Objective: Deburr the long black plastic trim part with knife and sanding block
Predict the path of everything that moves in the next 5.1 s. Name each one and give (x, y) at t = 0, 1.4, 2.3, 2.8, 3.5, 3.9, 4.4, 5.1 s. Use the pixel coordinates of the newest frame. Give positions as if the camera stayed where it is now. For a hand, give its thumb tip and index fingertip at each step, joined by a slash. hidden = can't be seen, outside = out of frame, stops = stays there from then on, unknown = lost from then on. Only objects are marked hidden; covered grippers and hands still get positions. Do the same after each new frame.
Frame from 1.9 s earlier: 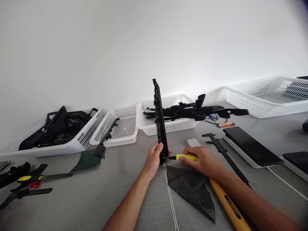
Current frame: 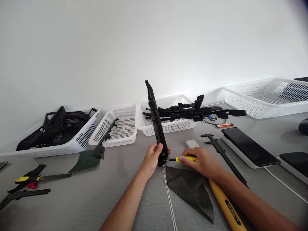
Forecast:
right hand: (178, 157)/(183, 162) (176, 160)/(182, 165) (175, 162)/(183, 166) (176, 163)/(183, 166) (178, 164)/(187, 163) (177, 156)/(185, 161) stops

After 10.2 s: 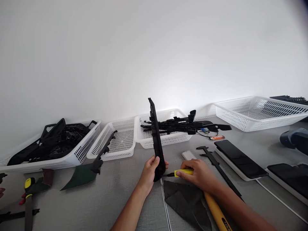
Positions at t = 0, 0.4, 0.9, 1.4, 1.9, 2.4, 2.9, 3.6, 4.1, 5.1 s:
right hand: (175, 171)/(184, 175) (174, 171)/(183, 176) (175, 165)/(182, 172) (176, 165)/(183, 172) (175, 167)/(184, 173) (175, 168)/(184, 174) (175, 170)/(186, 176) (176, 165)/(183, 171) (177, 168)/(186, 171) (177, 165)/(185, 173)

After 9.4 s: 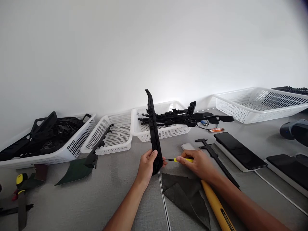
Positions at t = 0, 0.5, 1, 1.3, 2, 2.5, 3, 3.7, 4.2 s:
long black plastic trim part: (154, 132) (155, 132) (153, 131) (155, 131) (157, 132) (158, 133) (159, 133) (159, 134) (160, 136)

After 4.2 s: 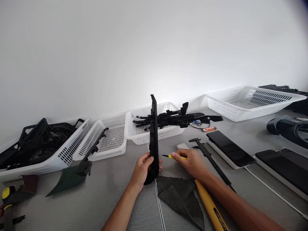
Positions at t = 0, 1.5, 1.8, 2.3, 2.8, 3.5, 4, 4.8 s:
long black plastic trim part: (154, 139) (153, 153) (153, 156) (153, 159) (153, 163) stops
yellow utility knife: (175, 157) (175, 154) (174, 162) (175, 156) (175, 162) (169, 172) stops
left hand: (156, 155)/(158, 156) (152, 151)/(159, 153) (151, 151)/(159, 154) (154, 157)/(158, 154) stops
right hand: (170, 153)/(180, 163) (171, 150)/(181, 161) (169, 158)/(179, 166) (171, 151)/(182, 162) (169, 157)/(180, 166) (164, 171)/(172, 173) stops

